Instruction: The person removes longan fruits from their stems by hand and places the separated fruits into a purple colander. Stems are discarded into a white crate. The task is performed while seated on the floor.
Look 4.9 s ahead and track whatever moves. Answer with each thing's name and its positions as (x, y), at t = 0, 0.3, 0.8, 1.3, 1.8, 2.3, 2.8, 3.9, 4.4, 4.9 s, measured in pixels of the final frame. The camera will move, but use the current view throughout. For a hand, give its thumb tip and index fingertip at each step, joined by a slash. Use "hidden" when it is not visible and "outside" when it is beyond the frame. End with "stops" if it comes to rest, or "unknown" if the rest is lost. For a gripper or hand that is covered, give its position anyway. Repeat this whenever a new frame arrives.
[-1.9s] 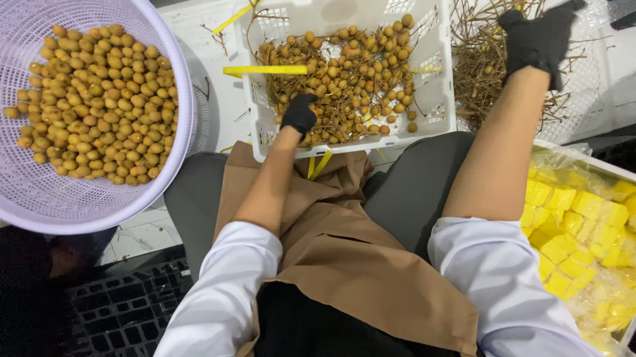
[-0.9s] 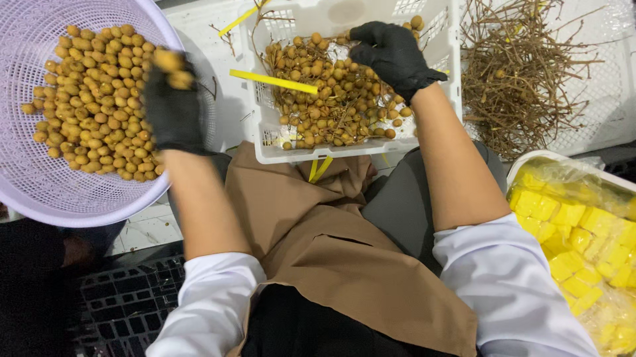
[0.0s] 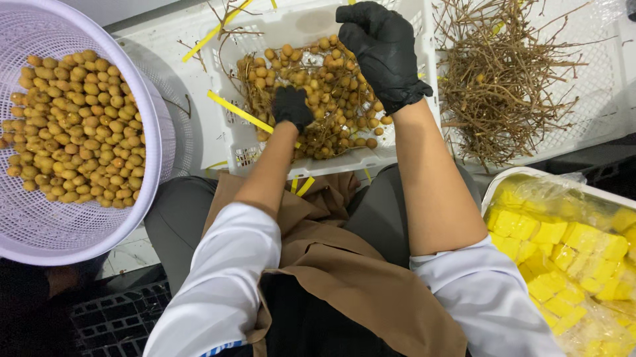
bunch of long brown stems: hidden hidden hidden (286, 109) (265, 103) (259, 113) (250, 118) (277, 137) (298, 97) (503, 31)
left hand: (314, 111)/(305, 92) (348, 115)/(349, 97) (304, 82)/(273, 67) (293, 123)/(287, 101) (269, 99)/(268, 83) (264, 101)/(261, 95) (245, 98)/(240, 87) (270, 114)/(277, 110) (311, 94)/(312, 87) (549, 39)/(527, 4)
right hand: (347, 32)/(344, 15) (349, 29)/(347, 15) (348, 32)/(344, 16) (348, 36)/(343, 21) (297, 91)/(293, 70) (334, 16)/(338, 20) (297, 128)/(293, 106) (342, 32)/(335, 24) outside outside

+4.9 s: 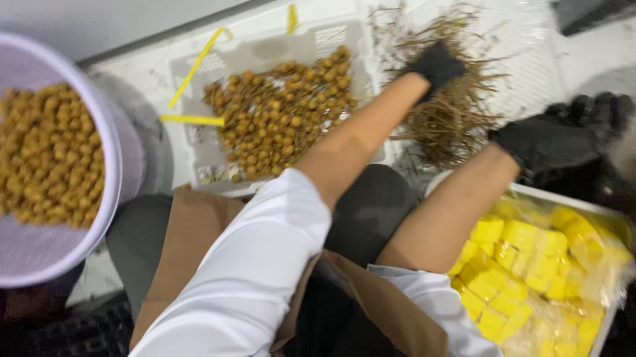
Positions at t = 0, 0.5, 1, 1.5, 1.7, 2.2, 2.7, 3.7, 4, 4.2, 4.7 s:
bunch of short brown stems: hidden hidden hidden (255, 124) (259, 123) (252, 122) (252, 121) (239, 139) (222, 130) (227, 122) (233, 130)
handful of longans: hidden hidden hidden (263, 99) (273, 91) (255, 118) (262, 134) (245, 149) (239, 155) (245, 163) hidden
left hand: (480, 60)/(460, 31) (267, 115)/(258, 113) (288, 149)/(266, 126) (259, 123)/(260, 98) (254, 111)/(263, 98) (259, 122)/(264, 116) (257, 135)/(256, 128) (242, 139)/(242, 131) (206, 120)/(215, 121) (228, 124)/(236, 115) (247, 135)/(247, 130)
right hand: (620, 106)/(632, 105) (502, 56)/(505, 44) (298, 79)/(294, 75) (262, 112)/(267, 95) (272, 108)/(274, 86) (256, 125)/(251, 111) (258, 145)/(257, 126) (227, 151)/(244, 156) (228, 135)/(227, 137) (234, 134)/(240, 133) (242, 138)/(245, 128)

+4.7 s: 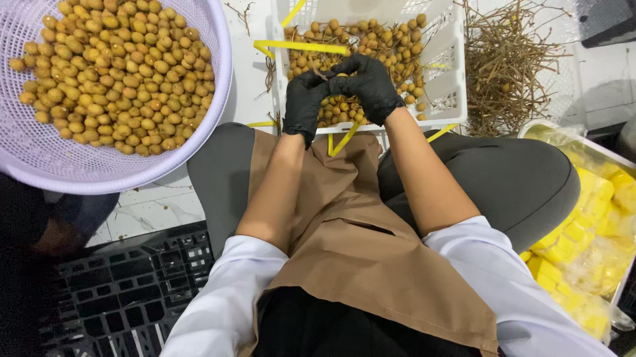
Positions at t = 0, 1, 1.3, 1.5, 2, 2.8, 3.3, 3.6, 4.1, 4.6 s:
bunch of short brown stems: (319, 75) (309, 82) (307, 83) (314, 82) (324, 79) (342, 74) (336, 78) (332, 80) (352, 78) (345, 83)
handful of longans: hidden hidden hidden hidden (420, 78) (360, 69) (382, 10) hidden hidden hidden
left hand: (332, 82)/(332, 78) (323, 82)/(327, 76) (322, 81)/(327, 77) (322, 81)/(328, 65) (349, 68)/(349, 58) (347, 79)/(350, 72) (338, 47)/(347, 46) (325, 50)/(333, 47) (365, 84)/(368, 89) (362, 88)/(364, 88)
right hand: (334, 82)/(338, 73) (363, 69)/(363, 71) (351, 103)/(366, 89) (350, 90)/(365, 78) (387, 54)/(385, 67) (354, 75)/(355, 73) outside outside (369, 76)/(369, 64) (381, 45)/(370, 46)

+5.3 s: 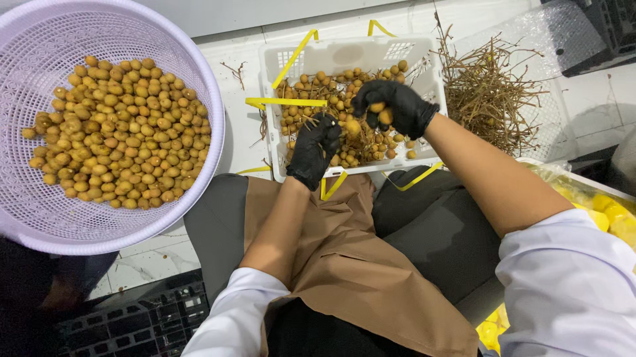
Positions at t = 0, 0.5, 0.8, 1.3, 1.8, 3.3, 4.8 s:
bunch of short brown stems: (314, 122) (326, 129) (328, 126) hidden hidden (320, 120) (313, 123)
handful of longans: (381, 112) (358, 119) (355, 122) (249, 77) hidden hidden hidden
left hand: (326, 120)/(328, 123) (338, 126)/(343, 127) (343, 123)/(346, 134) (308, 114)/(314, 115) (282, 104)/(289, 112) (322, 111)/(326, 101) (327, 118)/(329, 114)
right hand: (366, 92)/(358, 105) (349, 132)/(349, 124) (351, 129)/(356, 117) (271, 86)/(265, 76) (319, 102)/(324, 101) (348, 122)/(336, 110) (339, 121)/(348, 112)

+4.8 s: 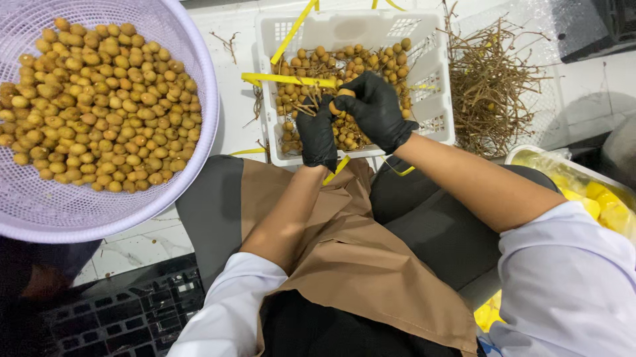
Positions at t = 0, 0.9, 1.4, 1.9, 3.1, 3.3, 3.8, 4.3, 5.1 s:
bunch of short brown stems: (311, 102) (301, 101) (273, 102) (279, 102) (302, 100) (319, 99) (339, 105) (497, 48) hidden
handful of longans: (343, 100) (366, 88) hidden hidden hidden hidden hidden hidden hidden
left hand: (326, 98)/(328, 93) (315, 87)/(323, 84) (284, 84)/(290, 84) (297, 89)/(306, 90) (329, 97)/(327, 91) (329, 97)/(334, 91) (329, 101)/(341, 90) (307, 95)/(312, 85) (276, 92)/(255, 93)
right hand: (340, 101)/(350, 92) (351, 60)/(344, 69) (345, 40)/(349, 48) (334, 117)/(333, 100) (355, 84)/(356, 90) (341, 118)/(346, 111) (331, 125)/(331, 100) (489, 61)/(484, 54) (326, 95)/(303, 84)

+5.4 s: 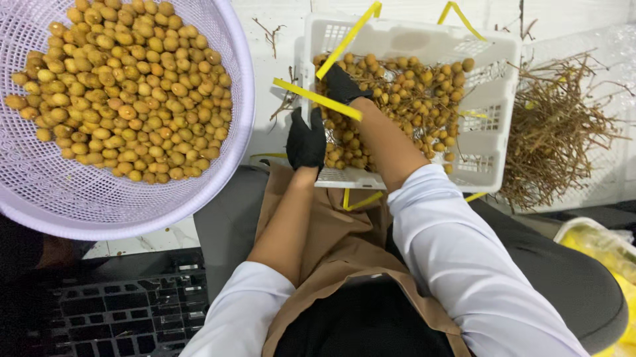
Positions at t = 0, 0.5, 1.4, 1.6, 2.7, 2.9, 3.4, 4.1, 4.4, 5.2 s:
handful of longans: hidden hidden hidden hidden (382, 153) (381, 155) (380, 140) (372, 151) (373, 151) (342, 118)
left hand: (317, 109)/(299, 106) (320, 113)/(303, 110) (326, 93)/(334, 81) (349, 99)/(379, 91) (393, 126)/(401, 116) (399, 131)/(409, 120) (380, 117)/(397, 107) (372, 114)/(390, 105) (366, 119)/(384, 110) (322, 104)/(345, 80)
right hand: (309, 87)/(300, 45) (312, 103)/(311, 75) (353, 120)/(354, 115) (376, 129)/(370, 116) (411, 128)/(407, 117) (405, 140)/(398, 128) (414, 117)/(422, 99) (380, 154)/(366, 142) (380, 139)/(379, 131) (340, 194)/(339, 191)

